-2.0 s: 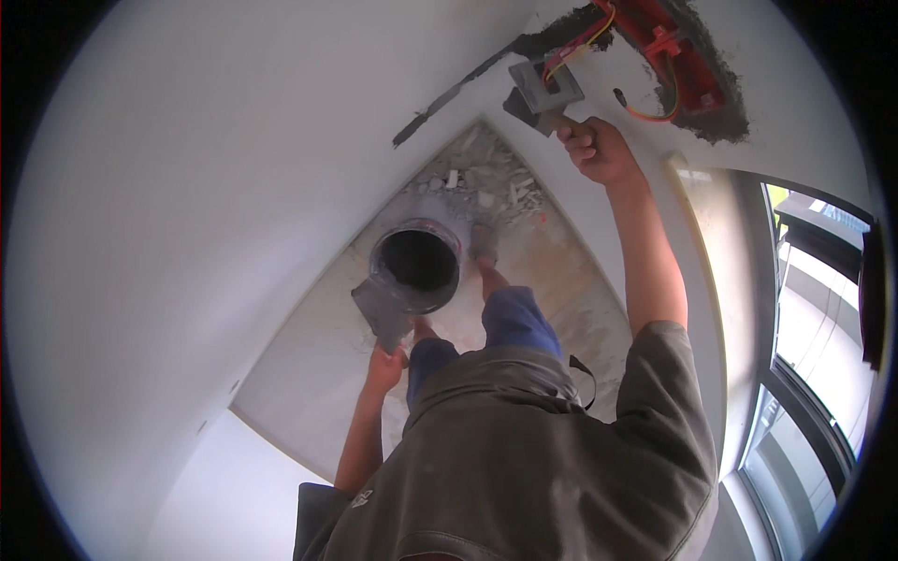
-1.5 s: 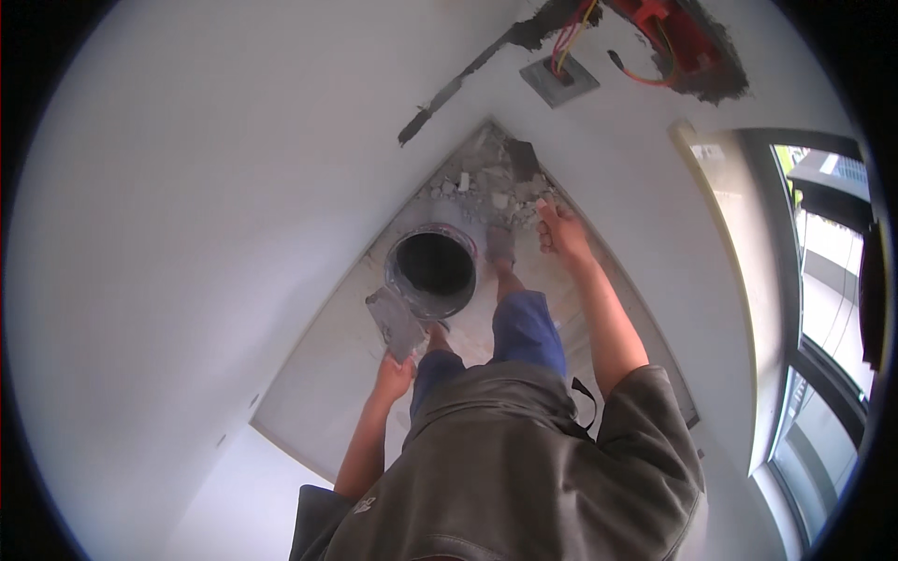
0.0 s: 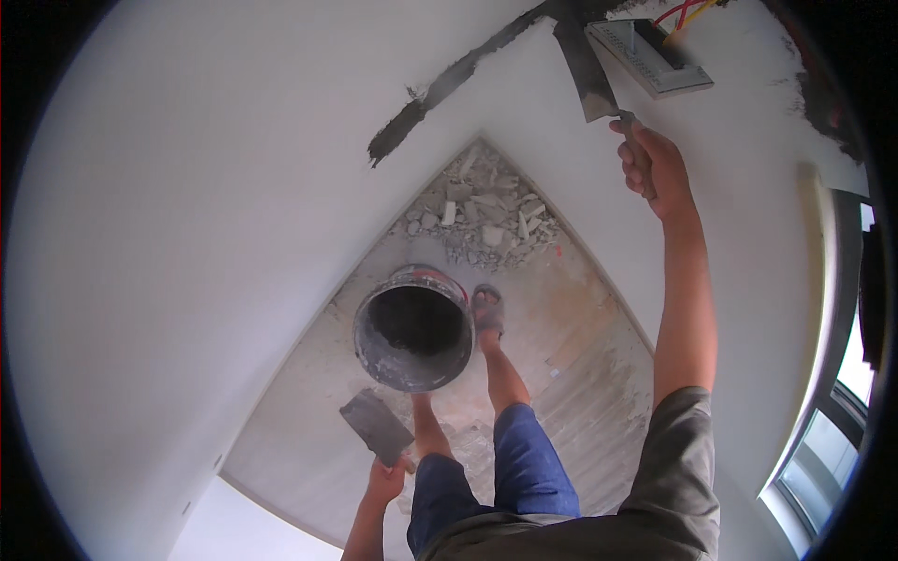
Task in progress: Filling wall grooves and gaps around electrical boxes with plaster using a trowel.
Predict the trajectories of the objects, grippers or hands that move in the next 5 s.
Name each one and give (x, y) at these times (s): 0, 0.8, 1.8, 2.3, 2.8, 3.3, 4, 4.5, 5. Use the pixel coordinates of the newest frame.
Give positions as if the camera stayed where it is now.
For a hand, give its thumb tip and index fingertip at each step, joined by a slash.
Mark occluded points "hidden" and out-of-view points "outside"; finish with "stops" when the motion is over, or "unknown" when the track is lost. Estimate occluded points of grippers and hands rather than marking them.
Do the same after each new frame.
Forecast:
narrow steel trowel with gray-crusted handle: (593, 87) (546, 69) (466, 98) (449, 120) (442, 139) (514, 134) (498, 73) (497, 69) (500, 59)
mortar-coated trowel with light wooden handle: (379, 429) (397, 424) (384, 431) (386, 434) (381, 433) (388, 421) (402, 343) (424, 341) (429, 338)
left hand: (402, 458)/(406, 455) (420, 451)/(424, 448) (406, 462)/(410, 458) (402, 465)/(408, 461) (399, 462)/(403, 459) (410, 446)/(415, 441) (447, 355)/(443, 339) (462, 342)/(461, 332) (467, 338)/(466, 329)
right hand: (637, 124)/(613, 128) (579, 110)/(562, 120) (461, 140)/(471, 158) (442, 166)/(457, 184) (452, 199)/(456, 211) (552, 209)/(529, 204) (516, 125)/(527, 102) (515, 114)/(525, 93) (515, 105)/(523, 85)

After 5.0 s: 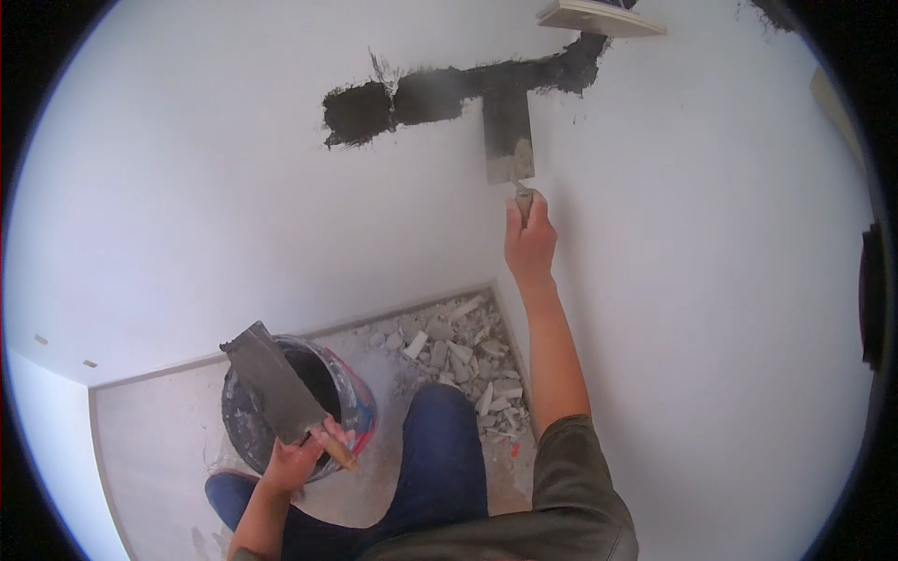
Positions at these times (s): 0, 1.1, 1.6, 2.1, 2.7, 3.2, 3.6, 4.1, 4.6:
narrow steel trowel with gray-crusted handle: (511, 149) (304, 351) (313, 401) (282, 388) (289, 408) (279, 407) (308, 411) (286, 380) (283, 381)
mortar-coated trowel with light wooden handle: (283, 393) (291, 406) (250, 425) (266, 430) (239, 442) (265, 443) (255, 435) (291, 446) (288, 442)
left hand: (323, 432)/(329, 421) (313, 433)/(311, 435) (278, 454)/(275, 451) (285, 458)/(282, 451) (263, 462)/(258, 457) (282, 457)/(282, 453) (267, 444)/(269, 443) (313, 478)/(321, 490) (313, 474)/(316, 481)
right hand: (511, 203)/(529, 190) (374, 378)/(371, 364) (364, 410)/(362, 396) (322, 388)/(320, 414) (336, 436)/(328, 413) (326, 448)/(304, 427) (357, 451)/(338, 430) (322, 406)/(317, 401) (323, 409)/(318, 400)

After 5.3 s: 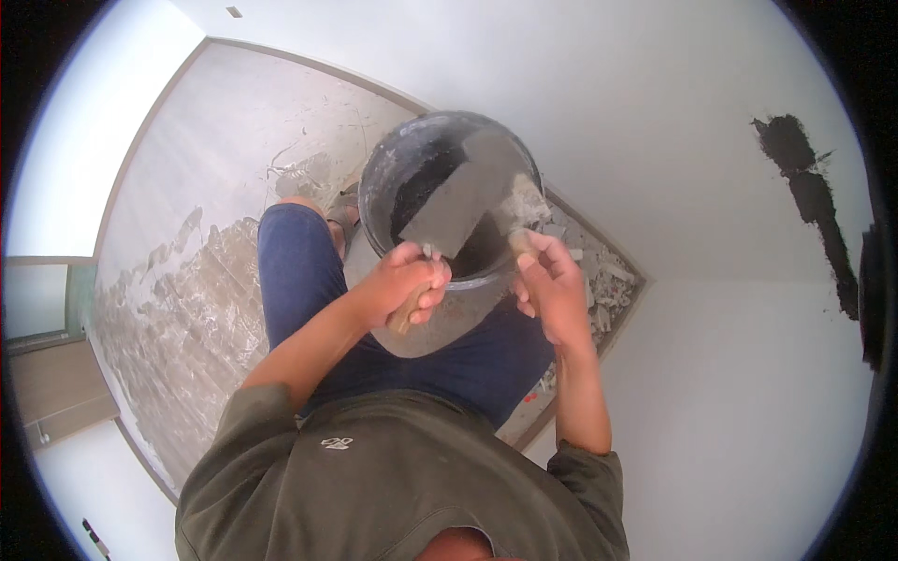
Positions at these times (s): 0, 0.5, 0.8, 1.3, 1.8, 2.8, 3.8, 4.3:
narrow steel trowel with gray-crusted handle: (514, 189) (520, 209) (505, 205) hidden hidden (505, 194) (521, 165) (571, 198)
mortar-coated trowel with light wooden handle: (448, 220) (422, 176) (403, 178) (409, 180) (390, 174) (376, 179) (433, 176) (408, 156)
left hand: (442, 271)/(439, 269) (424, 224)/(419, 221) (388, 214)/(387, 211) (391, 224)/(391, 221) (380, 216)/(379, 216) (374, 225)/(375, 219) (434, 237)/(423, 250) (407, 205)/(401, 220)
right hand: (522, 256)/(518, 239) (542, 292)/(554, 262) (539, 231)/(536, 224) (469, 200)/(471, 201) (442, 237)/(443, 239) (552, 265)/(556, 245) (548, 250)/(532, 247) (554, 296)/(548, 274)

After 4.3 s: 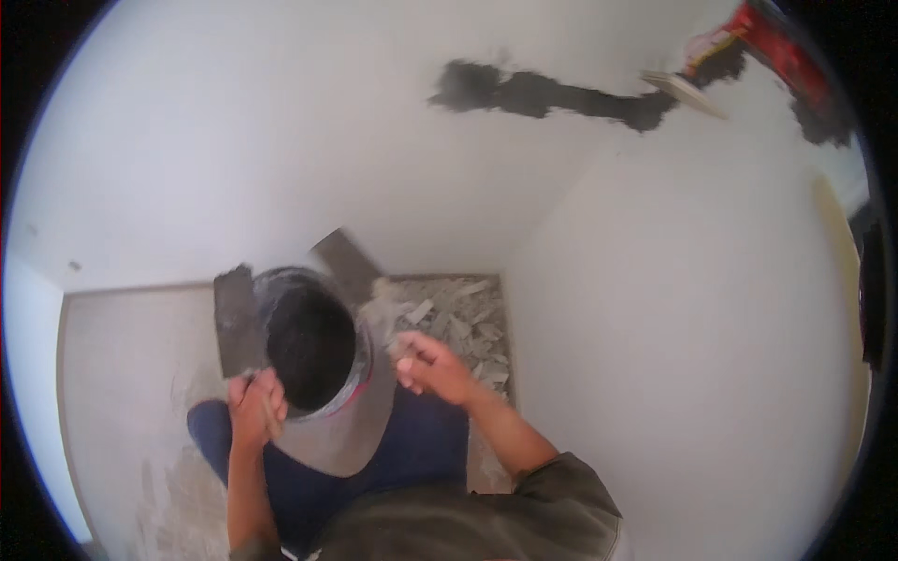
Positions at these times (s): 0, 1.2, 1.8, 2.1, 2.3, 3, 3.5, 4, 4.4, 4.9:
narrow steel trowel with gray-crusted handle: (365, 283) (325, 303) (422, 265) (541, 245) (618, 210) (657, 145) (649, 125) (660, 119) (673, 127) (660, 175)
mortar-coated trowel with light wooden handle: (243, 337) (271, 330) (257, 313) (277, 322) (271, 319) (236, 321) (153, 330) (153, 337) (168, 334) (223, 335)
left hand: (264, 371)/(268, 383) (273, 365)/(259, 341) (299, 359)/(292, 349) (302, 356)/(299, 349) (298, 357)/(297, 350) (243, 372)/(246, 368) (146, 382)/(152, 382) (145, 398)/(151, 401) (159, 397)/(165, 396) (207, 395)/(216, 394)
right hand: (403, 360)/(393, 347) (390, 330)/(377, 306) (472, 316)/(478, 292) (545, 320)/(563, 296) (609, 286)/(628, 265) (677, 197)/(686, 203) (666, 156)/(669, 167) (699, 141)/(700, 149) (716, 172)/(716, 173) (670, 236)/(685, 225)

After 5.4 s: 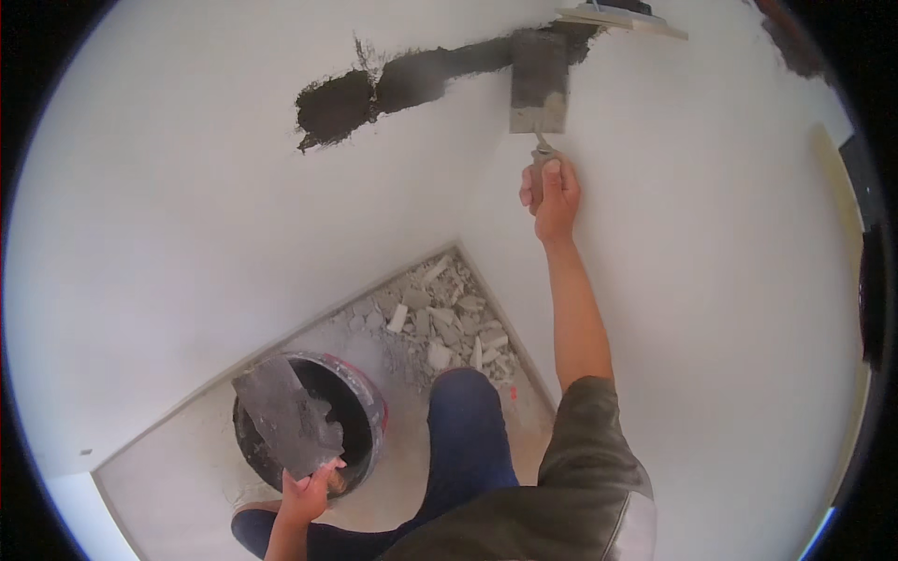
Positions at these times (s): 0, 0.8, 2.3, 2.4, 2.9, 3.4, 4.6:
narrow steel trowel with gray-crusted handle: (539, 98) (495, 107) (500, 85) (484, 99) (459, 138) (547, 54) (499, 12)
mortar-coated trowel with light wooden handle: (293, 424) (303, 432) (274, 435) (273, 432) (278, 428) (293, 417) (290, 422)
left hand: (328, 473)/(336, 462) (354, 459)/(361, 455) (310, 448)/(313, 444) (312, 449)/(314, 447) (317, 444)/(321, 443) (330, 443)/(335, 433) (331, 450)/(336, 439)
right hand: (551, 159)/(533, 156) (516, 163)/(504, 162) (519, 138)/(488, 145) (507, 144)/(478, 152) (494, 197)/(488, 192) (616, 56)/(634, 47) outside

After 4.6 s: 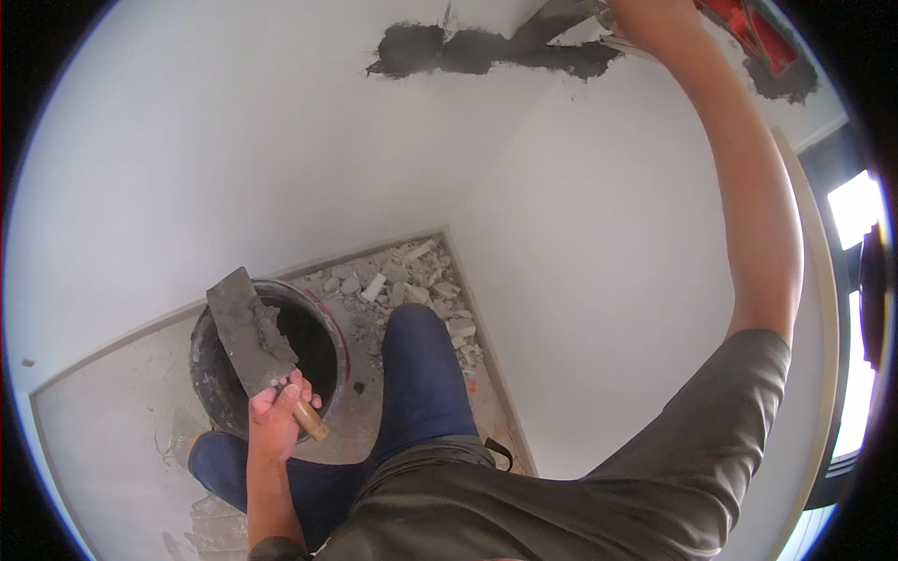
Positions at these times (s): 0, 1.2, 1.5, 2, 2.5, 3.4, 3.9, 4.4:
narrow steel trowel with gray-crusted handle: (561, 20) (584, 30) (580, 30) (568, 21) (559, 22) (572, 72) (578, 97) (583, 80)
left hand: (294, 385)/(300, 377) (293, 385)/(299, 378) (294, 385)/(300, 378) (294, 385)/(301, 377) (294, 385)/(302, 379) (297, 385)/(299, 381) (294, 395)/(302, 390) (295, 402)/(301, 399)
right hand: (616, 15)/(620, 14) (630, 2)/(635, 3) (601, 1)/(603, 2) (606, 8)/outside (582, 0)/outside (682, 36)/(696, 37) (553, 145)/(551, 157) (550, 101)/(547, 113)

